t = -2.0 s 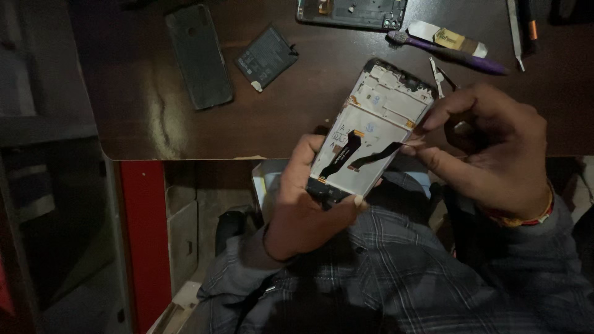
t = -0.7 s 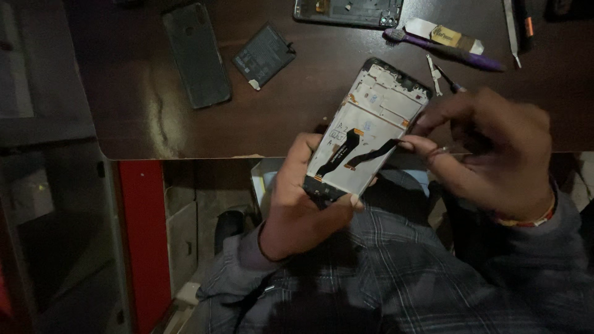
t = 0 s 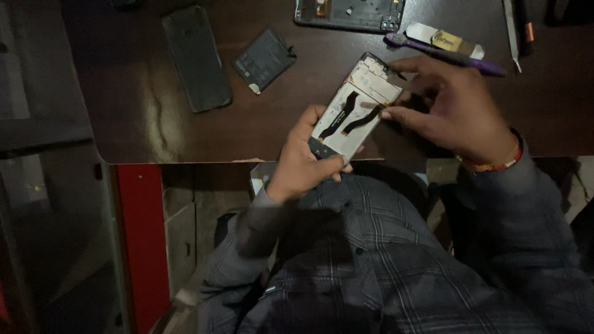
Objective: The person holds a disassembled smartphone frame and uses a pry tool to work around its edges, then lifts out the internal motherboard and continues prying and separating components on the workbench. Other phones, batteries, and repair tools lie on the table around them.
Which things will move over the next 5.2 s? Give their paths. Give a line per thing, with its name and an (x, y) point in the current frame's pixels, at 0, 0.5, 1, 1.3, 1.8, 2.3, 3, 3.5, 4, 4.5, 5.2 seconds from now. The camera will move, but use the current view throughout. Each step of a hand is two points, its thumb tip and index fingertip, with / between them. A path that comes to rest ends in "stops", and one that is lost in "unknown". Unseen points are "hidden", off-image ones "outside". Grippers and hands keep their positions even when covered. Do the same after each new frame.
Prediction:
smartphone frame with flex cables: (357, 109) (357, 109) (361, 112) (368, 112) (372, 112) (366, 106) (358, 94) (357, 93) (356, 88) (350, 87) (360, 92)
metal tweezers: hidden hidden hidden hidden hidden hidden hidden (422, 191) (413, 151) (393, 165) hidden
left hand: (343, 154)/(340, 118) (353, 156)/(340, 117) (350, 163)/(342, 123) (349, 171)/(346, 120) (337, 170)/(347, 118) (334, 156)/(340, 112) (330, 146)/(332, 104) (330, 146)/(331, 104) (333, 147)/(330, 104) (332, 149)/(323, 108) (342, 155)/(330, 117)
right hand: (388, 118)/(392, 66) (389, 118)/(396, 67) (394, 124)/(402, 71) (405, 127)/(411, 67) (407, 124)/(413, 62) (427, 132)/(435, 72) (420, 183)/(422, 172) (422, 190)/(417, 173) (413, 161)/(417, 145) (389, 173)/(379, 153) (382, 159)/(378, 152)

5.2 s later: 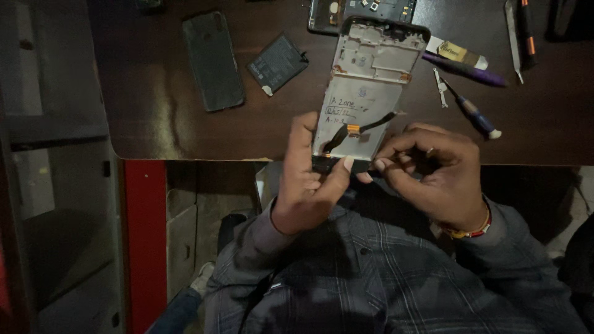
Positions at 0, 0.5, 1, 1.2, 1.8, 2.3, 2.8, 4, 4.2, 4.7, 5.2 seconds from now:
smartphone frame with flex cables: (368, 98) (370, 99) (366, 98) (364, 98) (361, 93) (363, 94) (371, 97) (364, 93) (363, 93) (366, 93) (358, 90)
metal tweezers: hidden hidden hidden hidden (405, 159) (412, 159) (411, 163) (389, 205) (388, 201) (391, 196) (390, 179)
left hand: (348, 158)/(338, 121) (347, 157)/(339, 118) (357, 154)/(337, 113) (355, 152)/(337, 111) (360, 145)/(340, 105) (357, 146)/(341, 108) (361, 151)/(346, 111) (357, 148)/(341, 107) (356, 146)/(339, 102) (357, 145)/(348, 100) (352, 139)/(341, 95)
right hand: (388, 164)/(383, 157) (386, 163)/(385, 157) (377, 159)/(384, 148) (380, 157)/(382, 145) (380, 150)/(380, 138) (381, 154)/(383, 141) (382, 156)/(387, 143) (391, 170)/(379, 159) (395, 167)/(375, 155) (397, 167)/(378, 154) (389, 152)/(372, 139)

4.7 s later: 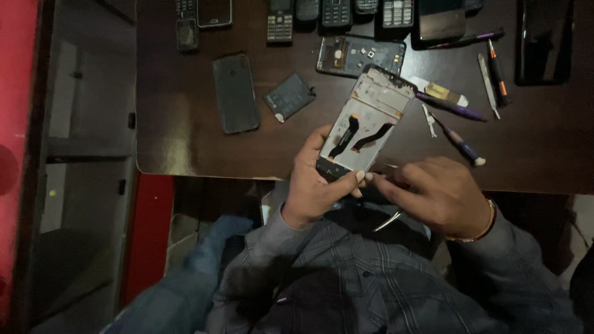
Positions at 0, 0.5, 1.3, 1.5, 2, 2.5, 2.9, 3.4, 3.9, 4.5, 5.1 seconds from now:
smartphone frame with flex cables: (366, 125) (359, 123) (337, 125) (332, 126) (329, 128) (321, 161) (326, 153) (329, 146) (322, 162) (343, 124) (352, 119)
metal tweezers: (390, 220) (389, 205) hidden hidden hidden hidden hidden hidden hidden hidden hidden
left hand: (358, 171)/(350, 132) (353, 167)/(343, 127) (334, 164)/(323, 129) (330, 161)/(319, 126) (330, 163)/(320, 131) (337, 165)/(339, 164) (337, 164)/(329, 139) (339, 162)/(329, 133) (345, 163)/(345, 152) (340, 162)/(330, 126) (348, 163)/(336, 124)
right hand: (394, 193)/(377, 179) (387, 180)/(371, 166) (389, 176)/(369, 160) (411, 46)/(406, 33) (400, 124)/(408, 115) (388, 166)/(392, 153) (384, 167)/(385, 160) (380, 170)/(378, 157) (384, 171)/(380, 160) (379, 162)/(375, 151) (366, 181)/(365, 158)

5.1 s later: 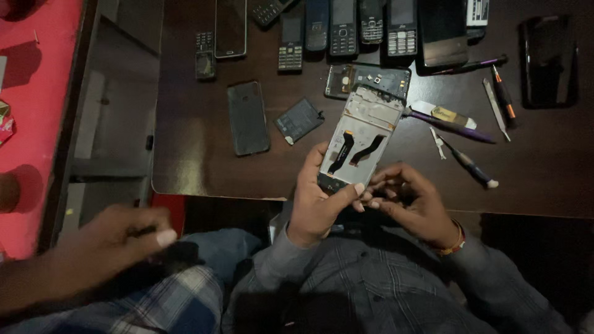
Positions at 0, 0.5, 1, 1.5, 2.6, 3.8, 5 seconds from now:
smartphone frame with flex cables: (360, 141) (365, 142) (368, 146) (367, 148) (368, 149) (372, 146) (382, 146)
metal tweezers: hidden (431, 204) (403, 252) (393, 260) (396, 250) (415, 250) (437, 289)
left hand: (357, 184)/(345, 146) (361, 189)/(346, 149) (363, 193)/(350, 154) (364, 196)/(350, 156) (360, 197)/(350, 153) (362, 194)/(353, 150) (364, 207)/(358, 151)
right hand: (376, 203)/(375, 180) (385, 200)/(382, 189) (398, 214)/(381, 203) (394, 213)/(379, 203) (395, 214)/(379, 202) (409, 215)/(385, 200) (413, 233)/(390, 219)

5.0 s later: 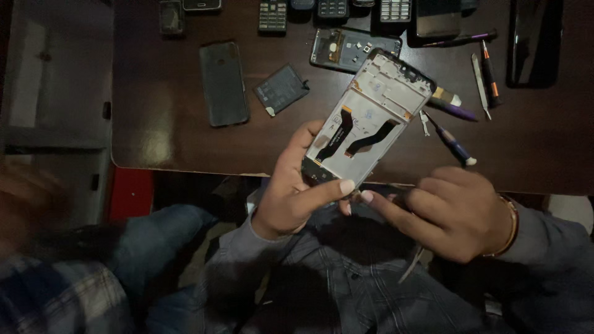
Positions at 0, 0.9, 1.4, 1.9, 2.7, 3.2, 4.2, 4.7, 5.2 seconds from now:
smartphone frame with flex cables: (368, 121) (359, 119) (346, 123) (315, 113) (308, 109) (325, 110) (334, 119) stops
metal tweezers: (412, 262) (420, 254) (394, 239) (362, 204) (394, 130) (405, 133) stops
blue screwdriver with white cap: (449, 139) (449, 139) (449, 139) (449, 139) (449, 139) (456, 145) (382, 196) (384, 202) (381, 203)
small motherboard with copper patch: hidden hidden hidden hidden (349, 167) (349, 167) (357, 169) stops
left hand: (347, 184)/(343, 126) (342, 180)/(329, 131) (337, 177)/(318, 128) (320, 155)/(303, 119) (313, 153)/(294, 118) (324, 156)/(307, 117) (331, 174)/(310, 132) stops
right hand: (393, 210)/(372, 195) (385, 222)/(366, 190) (376, 206)/(355, 179) (355, 189)/(338, 155) (392, 149)/(392, 133) (457, 156)/(463, 153) (386, 230)/(394, 207) (391, 235)/(399, 209) (390, 236)/(397, 213)

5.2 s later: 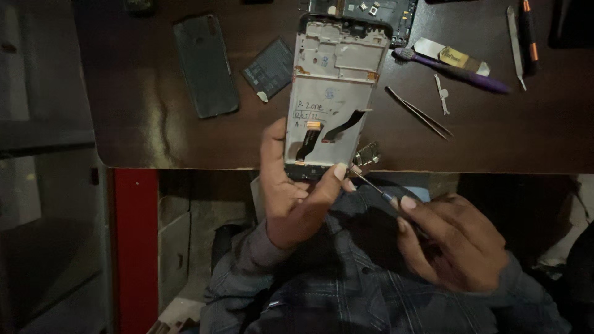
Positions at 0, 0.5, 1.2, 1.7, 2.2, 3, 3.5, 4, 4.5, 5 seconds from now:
smartphone frame with flex cables: (335, 100) (336, 102) (337, 104) (337, 104) (337, 109) (335, 121) (316, 101) (321, 102) (332, 106) (333, 108)
blue screwdriver with white cap: (392, 200) (390, 207) (387, 210) (388, 211) (393, 208) (392, 211) (390, 200) (475, 193) (460, 217) (454, 226)
left hand: (336, 165)/(306, 118) (337, 171)/(306, 122) (338, 172)/(304, 124) (336, 175)/(306, 125) (338, 176)/(305, 129) (335, 203)/(296, 150) (340, 159)/(304, 126) (336, 167)/(306, 123) (337, 181)/(309, 135) (338, 185)/(308, 135)
right hand: (401, 223)/(409, 202) (400, 236)/(404, 210) (397, 238)/(403, 217) (395, 232)/(403, 216) (402, 235)/(409, 207) (400, 238)/(407, 209) (401, 231)/(400, 203) (467, 205)/(470, 185) (431, 211)/(460, 196) (429, 217)/(459, 206)

